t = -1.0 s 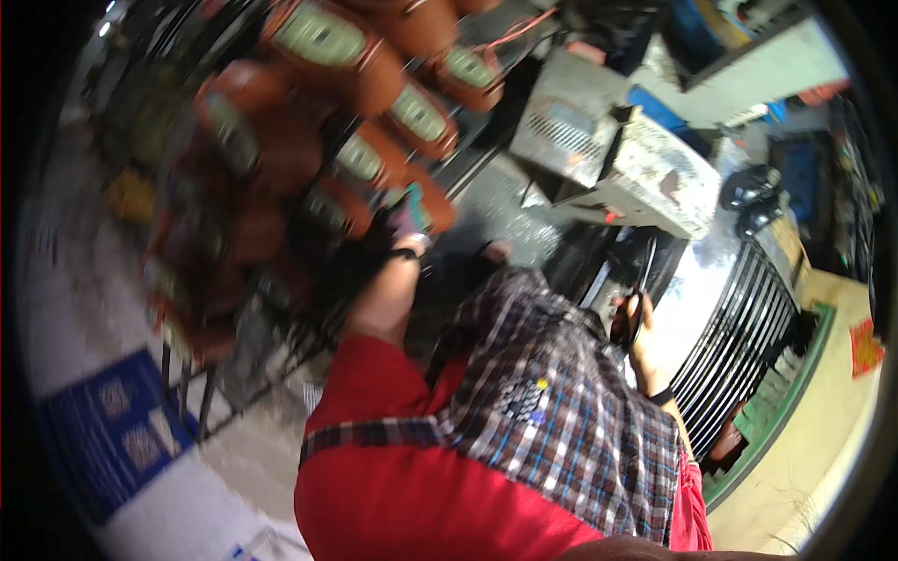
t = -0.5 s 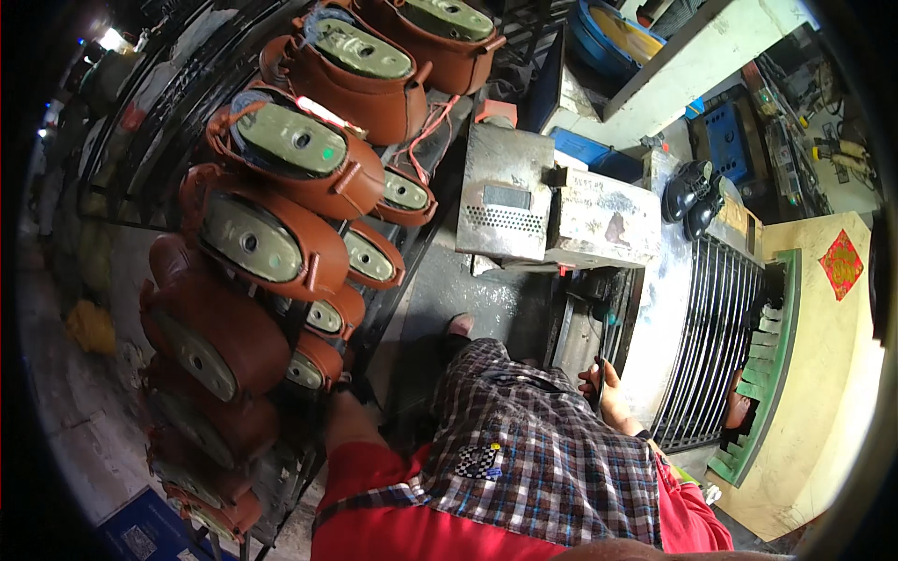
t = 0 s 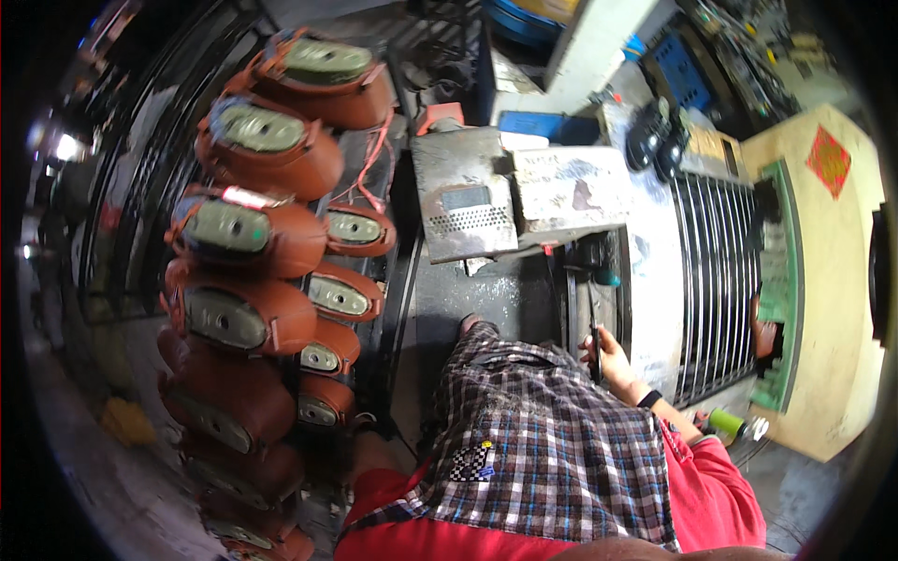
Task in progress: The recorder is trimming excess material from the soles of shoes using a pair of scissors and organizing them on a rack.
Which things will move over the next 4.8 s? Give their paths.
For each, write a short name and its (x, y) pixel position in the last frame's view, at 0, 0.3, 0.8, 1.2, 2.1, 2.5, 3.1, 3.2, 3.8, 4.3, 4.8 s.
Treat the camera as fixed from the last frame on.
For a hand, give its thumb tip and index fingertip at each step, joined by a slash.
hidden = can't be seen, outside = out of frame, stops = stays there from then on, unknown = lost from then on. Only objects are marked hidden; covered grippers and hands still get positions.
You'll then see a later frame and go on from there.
black-handled scissors: (596, 344) (612, 322) (634, 312) (633, 329) (634, 335) (639, 329) (623, 327) (619, 340) (594, 367) (603, 365) (587, 374)
brown leather boot with pink sole: (763, 334) (763, 334) (763, 334) (750, 143) (708, 192) (611, 245) (551, 279) (551, 292) (561, 310) (557, 308) (557, 303)
left hand: (377, 378)/(374, 380) (374, 358)/(379, 357) (593, 165)/(580, 133) (727, 148)/(719, 111) (731, 195)/(714, 172) (636, 202)/(656, 224) (555, 279)/(572, 260) (557, 289)/(573, 269) (557, 315)/(583, 313) (547, 316)/(568, 315) (542, 320)/(572, 323)
right hand: (585, 341)/(592, 326) (609, 323)/(621, 308) (625, 334)/(641, 309) (598, 342)/(610, 315) (602, 357)/(617, 328) (630, 349)/(645, 326) (641, 358)/(635, 323) (644, 364)/(635, 333) (615, 392)/(599, 357) (648, 375)/(619, 358) (624, 388)/(600, 365)

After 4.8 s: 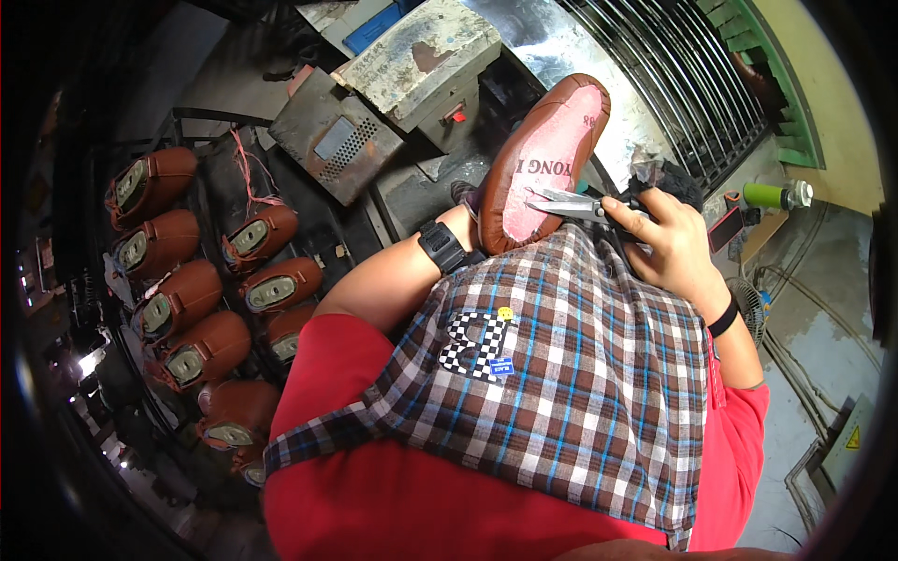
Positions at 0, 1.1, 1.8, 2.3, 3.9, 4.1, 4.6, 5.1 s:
black-handled scissors: (592, 209) (648, 153) (570, 142) (637, 204) (665, 277) stops
brown leather boot with pink sole: (544, 165) (592, 178) (466, 178) (348, 159) hidden hidden hidden hidden
left hand: (535, 160)/(568, 168) (561, 189)/(609, 107) (470, 161)/(497, 144) (362, 129)/(359, 129) (467, 97)/(465, 98) (463, 100)/(461, 103) (485, 43)/(493, 35) unknown
right hand: (631, 239)/(607, 199) (652, 126)/(575, 138) (561, 180)/(567, 128) (620, 208)/(634, 193) unknown

